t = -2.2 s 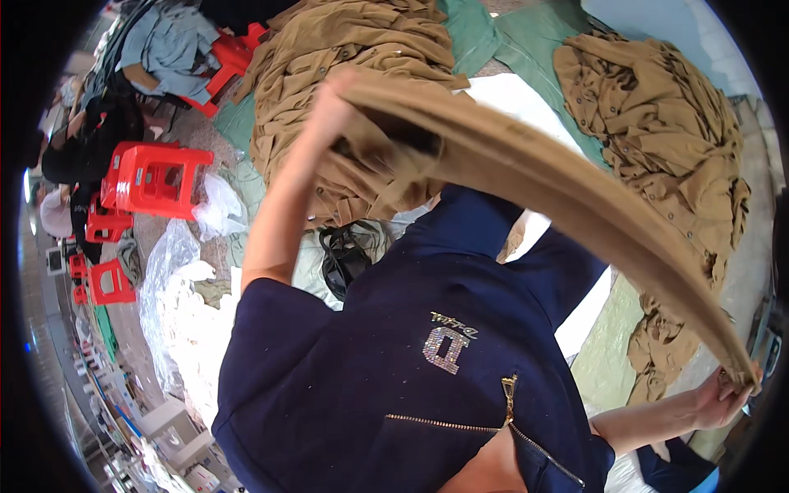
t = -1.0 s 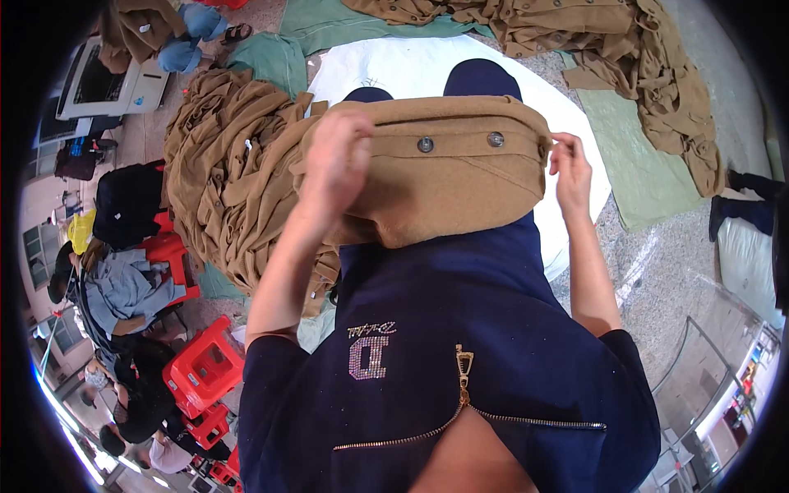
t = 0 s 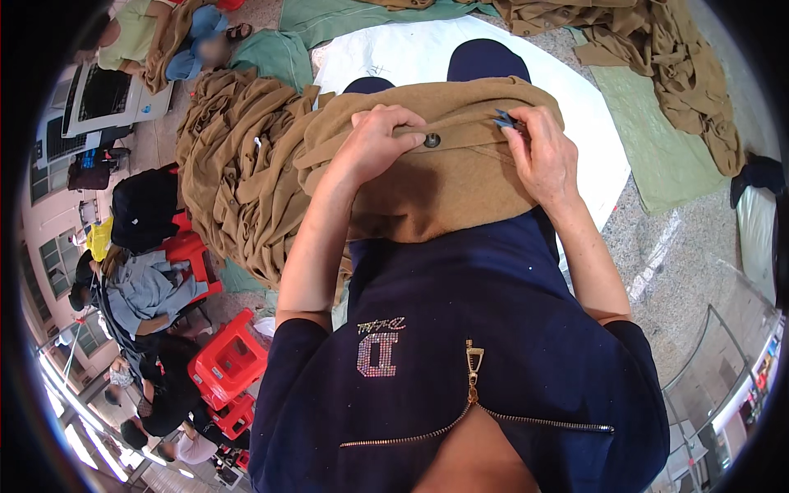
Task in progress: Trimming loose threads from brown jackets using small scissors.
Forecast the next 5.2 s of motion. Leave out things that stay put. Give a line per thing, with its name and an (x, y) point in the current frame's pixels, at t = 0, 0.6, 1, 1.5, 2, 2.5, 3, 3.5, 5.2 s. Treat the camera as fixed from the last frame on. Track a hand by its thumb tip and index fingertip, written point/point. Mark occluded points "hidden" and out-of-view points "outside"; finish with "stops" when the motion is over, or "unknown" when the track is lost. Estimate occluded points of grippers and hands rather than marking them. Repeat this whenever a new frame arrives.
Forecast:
brown buttoned jacket: (425, 166) (434, 164) (437, 159) (451, 153) (430, 151) (424, 150) (426, 152) (414, 154) (505, 134)
small black thread scissors: (508, 121) (471, 166) (575, 140) (592, 137) (622, 128) (609, 143) (585, 135) (594, 125) hidden
left hand: (417, 137)/(414, 121) (366, 121)/(379, 117) (325, 121)/(341, 119) (322, 123)/(334, 118) (556, 156)/(555, 135) (554, 128)/(548, 125) (555, 127)/(543, 130) (561, 138)/(556, 129) (342, 220)/(335, 216)
right hand: (508, 132)/(516, 121) (480, 173)/(486, 155) (570, 143)/(560, 139) (574, 135)/(581, 128) (597, 134)/(600, 123) (592, 147)/(613, 139) (580, 145)/(594, 132) (594, 138)/(598, 130) unknown

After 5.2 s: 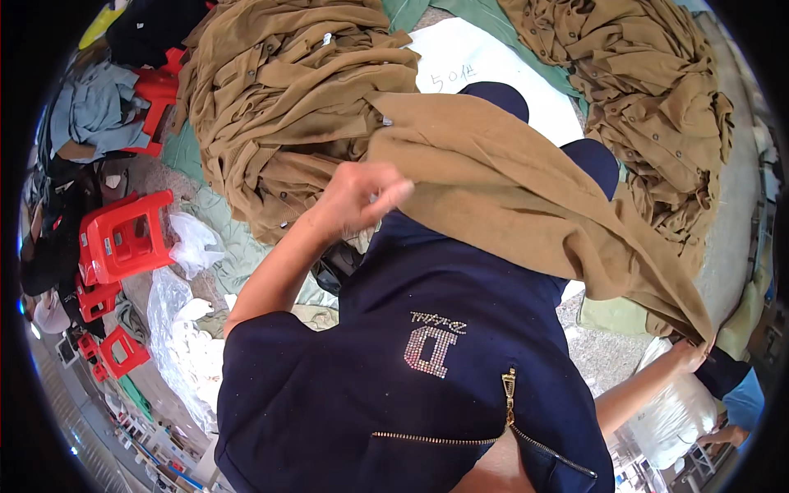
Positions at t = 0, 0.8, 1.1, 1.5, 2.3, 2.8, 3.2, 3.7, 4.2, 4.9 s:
brown buttoned jacket: (518, 197) (507, 195) (551, 202) (493, 128) (523, 157) (522, 175) (510, 165) (501, 163) (527, 156) (519, 151)
small black thread scissors: hidden hidden hidden hidden (562, 176) (566, 188) (547, 173) (569, 202) (552, 245) (529, 213)
left hand: (409, 186)/(403, 175) (381, 86)/(379, 90) outside (540, 165)/(545, 160) (535, 176)/(538, 156) (522, 184)/(523, 159) (499, 148)/(488, 136) (414, 138)/(406, 137) (542, 193)/(543, 163) (501, 178)/(494, 161)
right hand: (707, 342)/(713, 337) (730, 330)/(737, 322) unknown

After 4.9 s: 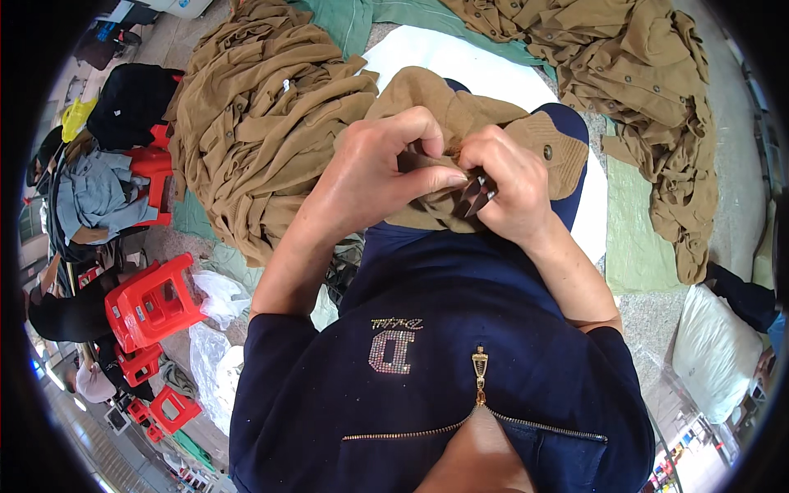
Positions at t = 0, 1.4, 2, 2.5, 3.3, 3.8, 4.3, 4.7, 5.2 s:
brown buttoned jacket: (450, 142) (444, 158) (441, 141) (437, 146) (445, 156) (444, 154) (445, 141) (439, 128) (455, 134)
small black thread scissors: (480, 197) (549, 162) (465, 204) (476, 165) (507, 152) (573, 178) (495, 230) (501, 175) (514, 161)
left hand: (442, 172)/(426, 159) (335, 173)/(330, 169) (431, 156)/(427, 144) (430, 170)/(421, 154) (400, 143)/(395, 130) (323, 166)/(319, 167) (463, 163)/(459, 151) (458, 190)/(457, 160) (465, 180)/(449, 150)
right hand: (464, 171)/(474, 165) (531, 160)/(523, 142) (454, 173)/(455, 164) (438, 168)/(453, 152) (504, 154)/(499, 133) (532, 170)/(537, 154) (472, 183)/(484, 171) (458, 177)/(470, 148) (465, 171)/(486, 161)

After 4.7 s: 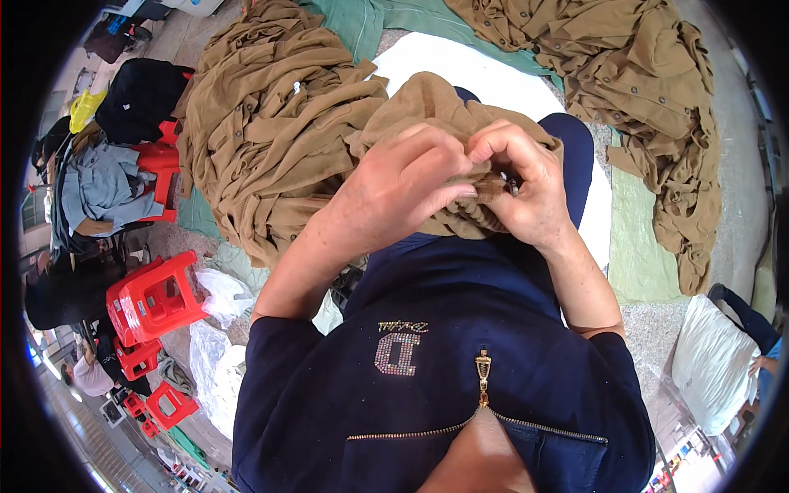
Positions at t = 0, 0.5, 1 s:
brown buttoned jacket: (450, 136) (465, 142) (482, 143)
small black thread scissors: (509, 184) (521, 170) (521, 178)
left hand: (467, 197)/(467, 167) (473, 188)/(459, 158) (470, 175)/(451, 173)
right hand: (466, 184)/(480, 156) (474, 179)/(495, 169) (483, 179)/(496, 172)

